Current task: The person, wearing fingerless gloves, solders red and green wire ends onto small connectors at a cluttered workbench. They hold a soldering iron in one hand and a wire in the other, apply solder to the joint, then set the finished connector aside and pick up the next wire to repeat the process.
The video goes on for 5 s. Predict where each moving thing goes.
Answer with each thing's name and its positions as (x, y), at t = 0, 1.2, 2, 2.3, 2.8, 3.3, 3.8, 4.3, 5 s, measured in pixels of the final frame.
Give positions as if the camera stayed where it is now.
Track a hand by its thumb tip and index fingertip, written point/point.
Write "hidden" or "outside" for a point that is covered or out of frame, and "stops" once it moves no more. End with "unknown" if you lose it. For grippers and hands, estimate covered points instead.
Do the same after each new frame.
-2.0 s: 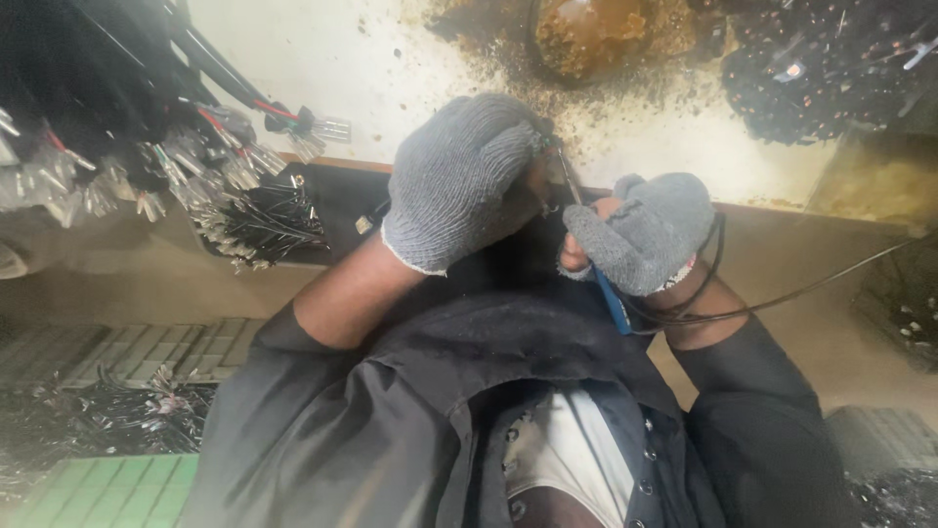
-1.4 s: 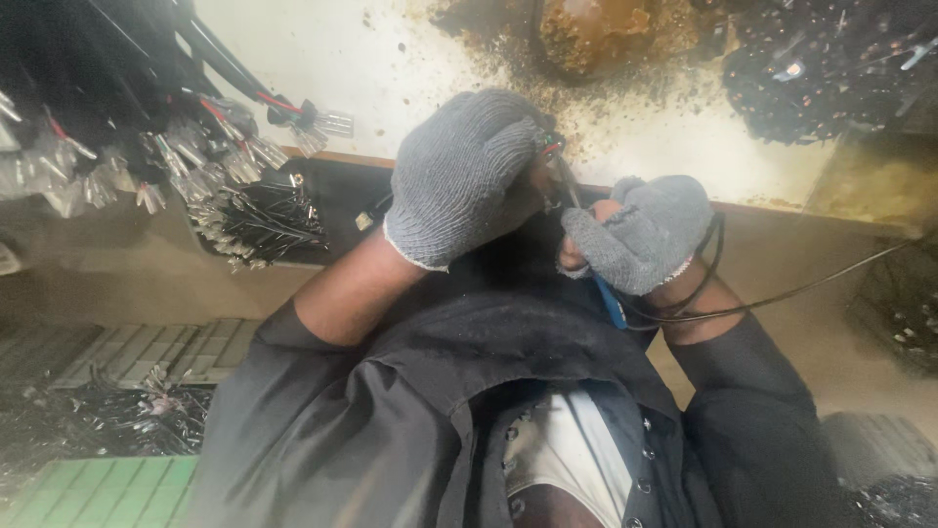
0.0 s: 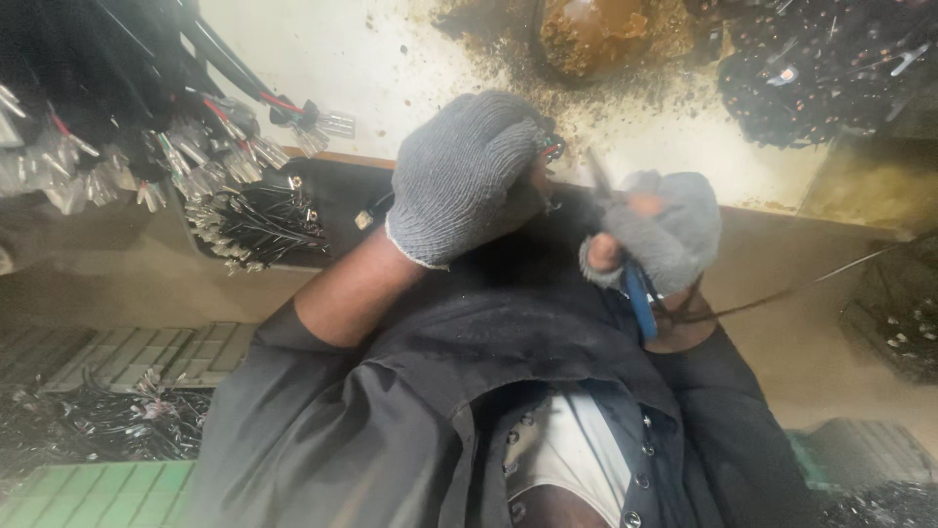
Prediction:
blue-handled soldering iron: (627, 252) (677, 181) (671, 179) (598, 222) (700, 174) (653, 174) (650, 165) (744, 241) (694, 186)
black cable with red and green wires and round connector: (548, 148) (552, 149) (559, 145) (559, 143) (520, 177) hidden hidden hidden hidden
black cable with red and green wires: hidden hidden hidden hidden hidden hidden hidden (602, 201) (571, 187)
left hand: (534, 155)/(538, 138) (545, 148)/(537, 143) (545, 150)/(540, 141) (540, 149)/(547, 133) (437, 193)/(449, 186) (706, 14)/outside outside (539, 189)/(542, 180) (548, 202)/(537, 182)
right hand: (579, 216)/(597, 198) (663, 156)/(661, 140) (639, 120)/(638, 123) (603, 168)/(596, 153) (634, 135)/(636, 110) (593, 139)/(608, 116) (572, 152)/(612, 136) (621, 212)/(628, 172) (585, 196)/(603, 185)

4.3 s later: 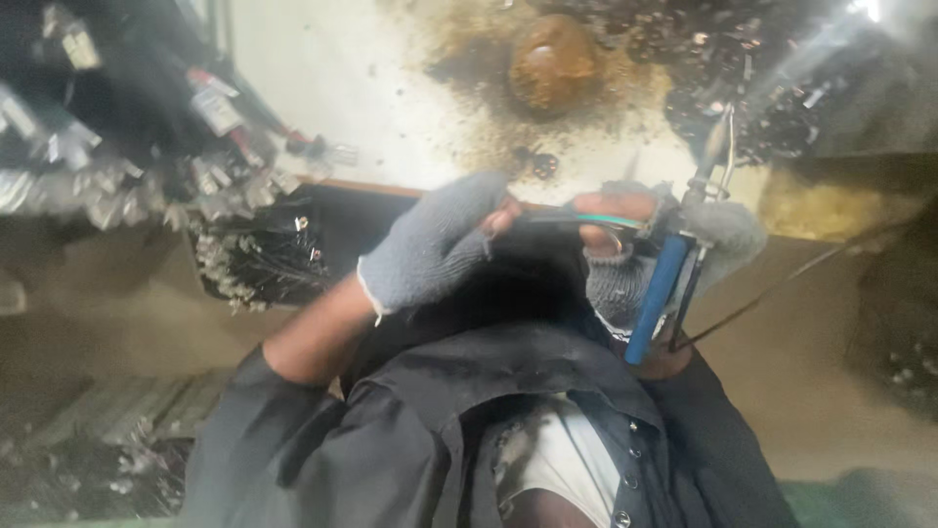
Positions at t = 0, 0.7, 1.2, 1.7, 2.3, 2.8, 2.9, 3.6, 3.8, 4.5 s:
blue-handled soldering iron: (680, 242) (646, 208) (638, 213) (643, 206) (644, 222) (626, 215) (626, 218) (600, 206) (590, 215) (602, 272)
black cable with red and green wires: (564, 219) (542, 214) (527, 209) (530, 240) (517, 214) (503, 211) (520, 226) (490, 99) (497, 160) (520, 183)
small round black connector: (544, 166) (544, 166) (544, 166) (544, 166) (544, 166) (544, 166) (544, 166) (543, 170) (535, 178) (540, 193)
left hand: (512, 212)/(515, 206) (523, 227)/(513, 211) (520, 230)/(505, 221) (527, 244)/(505, 238) (533, 225)/(525, 207) (523, 222)/(494, 207) (526, 229)/(503, 218) (519, 117)/(490, 105) (514, 162)/(491, 149) (516, 203)/(510, 176)
right hand: (576, 221)/(583, 193) (555, 221)/(570, 211) (553, 221)/(563, 213) (557, 236)/(562, 233) (555, 220)/(569, 214) (541, 221)/(555, 212) (548, 228)/(560, 219) (548, 181)/(562, 159) (521, 200)/(551, 172) (567, 252)/(574, 233)

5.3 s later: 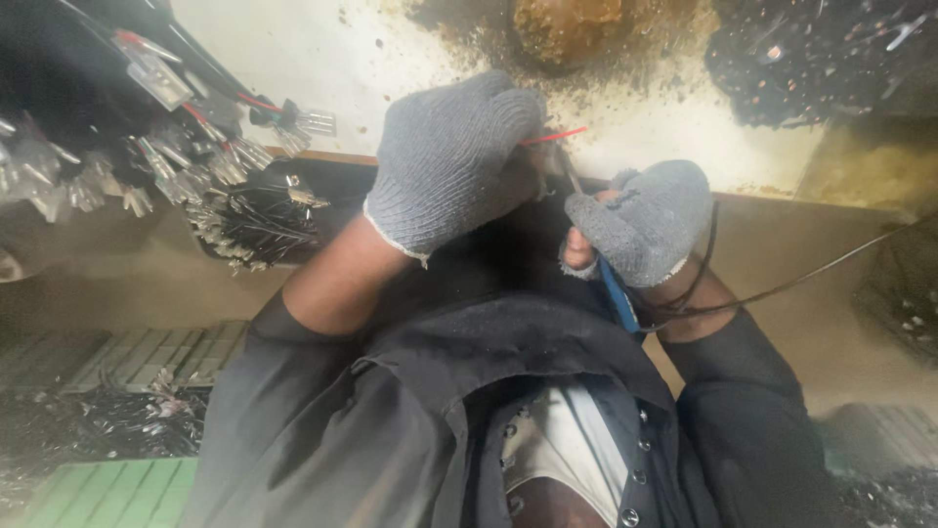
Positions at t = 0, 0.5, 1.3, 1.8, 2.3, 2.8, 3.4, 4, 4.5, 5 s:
blue-handled soldering iron: (596, 246) (614, 245) (611, 249) (668, 172) (679, 155) (663, 186) (670, 170) (701, 195) (690, 192) (678, 202)
black cable with red and green wires: (533, 139) (534, 139) (536, 137) (538, 139) (544, 146) (548, 172) (545, 181) (485, 51) (468, 80) (540, 203)
small round black connector: (550, 155) (555, 157) (557, 159) (552, 140) (546, 119) (538, 93) hidden hidden hidden hidden
left hand: (521, 145)/(521, 132) (524, 137)/(520, 132) (528, 141)/(527, 129) (532, 148)/(521, 136) (547, 159)/(522, 141) (544, 186)/(534, 160) (546, 188)/(519, 176) (522, 51)/(495, 49) (495, 87)/(478, 92) (546, 253)/(530, 245)
right hand: (577, 205)/(587, 232) (584, 219)/(589, 212) (587, 213)/(605, 211) (584, 167)/(590, 153) (572, 141)/(585, 136) (556, 173)/(562, 168) (565, 179)/(578, 172) (596, 151)/(611, 144) (597, 145)/(609, 141) (574, 170)/(586, 146)

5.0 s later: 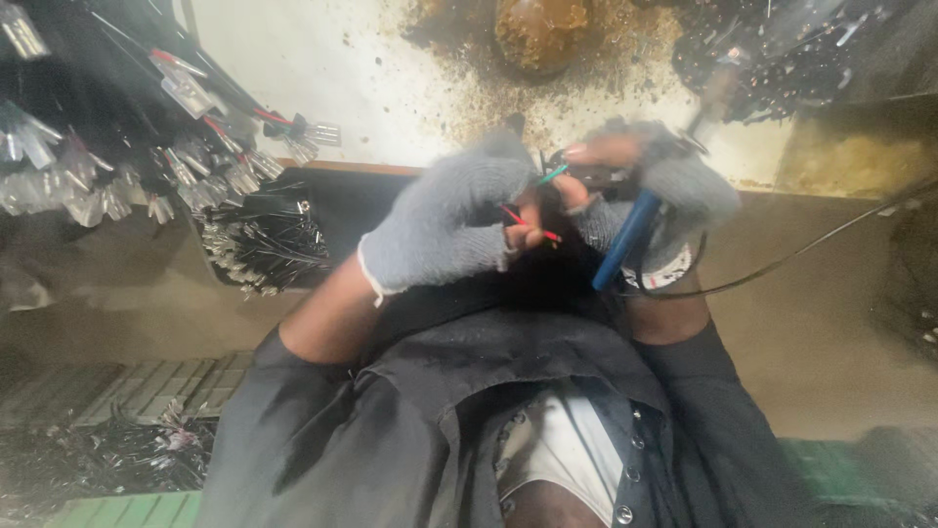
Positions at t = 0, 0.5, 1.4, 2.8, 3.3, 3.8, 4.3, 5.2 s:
blue-handled soldering iron: (652, 195) (600, 181) (607, 206) (578, 250) (598, 248) (585, 251) (660, 195) (780, 48)
black cable with red and green wires: (525, 202) (524, 143) (513, 147) (514, 149) (523, 141) (523, 143) (523, 142) (515, 146)
left hand: (532, 248)/(517, 241) (515, 154)/(503, 152) (520, 148)/(506, 146) (513, 145)/(507, 142) (514, 141)/(506, 138) (516, 151)/(505, 148) (508, 136)/(504, 137) (517, 136)/(508, 138)
right hand: (554, 172)/(564, 149) (527, 144)/(545, 121) (565, 226)/(581, 173) (557, 220)/(559, 240) (571, 222)/(581, 226) (564, 233)/(575, 231) (603, 192)/(612, 192) outside

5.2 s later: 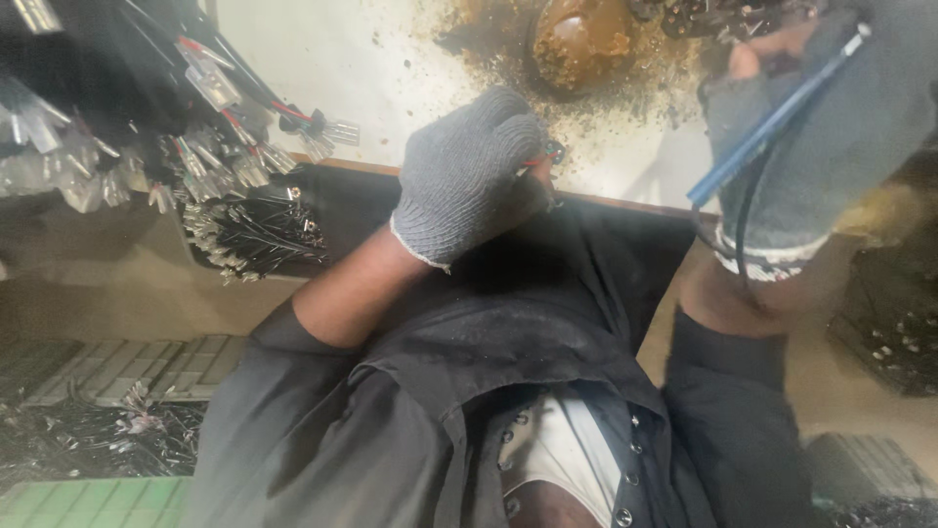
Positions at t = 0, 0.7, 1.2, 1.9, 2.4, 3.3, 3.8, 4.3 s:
blue-handled soldering iron: (806, 91) (644, 202) (630, 204) (655, 213) (626, 220) (632, 177) (634, 169) (755, 243)
black cable with red and green wires: (536, 160) (535, 161) (535, 164) (538, 162) (489, 173) hidden hidden hidden
small round black connector: hidden hidden hidden hidden (602, 131) (578, 135) (579, 129) (583, 136)
left hand: (538, 149)/(530, 151) (540, 147)/(532, 152) (538, 150)/(531, 154) (539, 154)/(527, 157) (436, 188)/(435, 171) outside outside (450, 259)/(522, 189)
right hand: (795, 32)/(807, 19) (578, 170)/(599, 163) (598, 153)/(604, 159) (581, 180)/(591, 151) (577, 180)/(584, 158) (574, 145)/(593, 135) (566, 139)/(603, 129) (666, 227)/(669, 182)

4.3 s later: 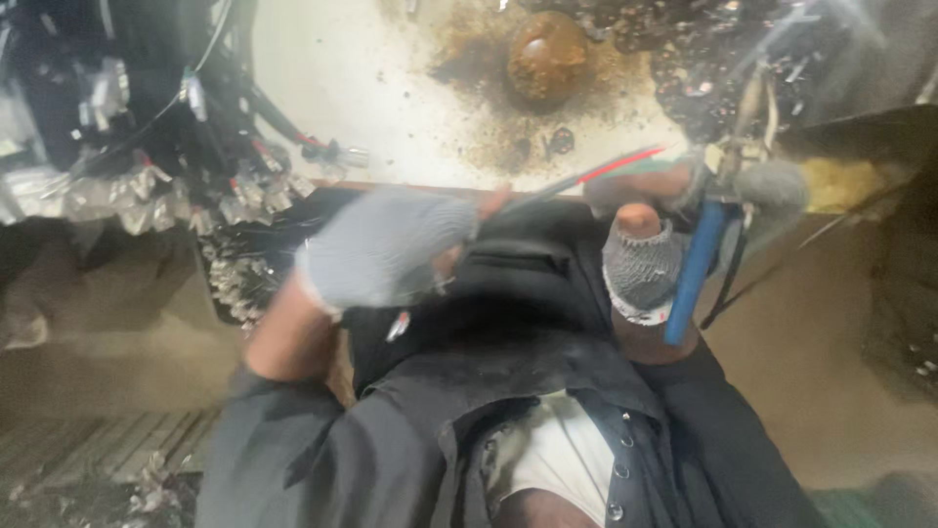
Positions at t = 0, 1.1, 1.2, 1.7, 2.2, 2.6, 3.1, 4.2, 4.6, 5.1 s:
blue-handled soldering iron: (718, 208) (652, 234) (653, 249) (649, 206) (649, 186) (647, 174) (644, 180) (640, 214) (612, 246) (612, 261)
black cable with red and green wires: (564, 185) (522, 220) (517, 223) (524, 211) (527, 198) (517, 190) (485, 113) (516, 186) (529, 195) (532, 192)
small round black connector: (561, 141) (561, 141) (561, 141) (561, 141) (561, 141) (561, 141) (561, 141) (544, 170) stops
left hand: (454, 262)/(511, 190) (537, 229)/(557, 206) (541, 241)/(552, 222) (545, 219)/(530, 204) (540, 212)/(524, 192) (536, 200)/(522, 188) (520, 123)/(496, 114) (533, 191)/(514, 179) (534, 206)/(525, 186) (528, 201)/(521, 184)
right hand: (636, 202)/(638, 171) (555, 228)/(573, 211) (558, 230)/(574, 213) (559, 204)/(572, 192) (561, 200)/(570, 190) (556, 191)/(571, 180) (580, 157)/(605, 144) (591, 234)/(594, 190) (577, 247)/(594, 216) (578, 245)/(582, 232)

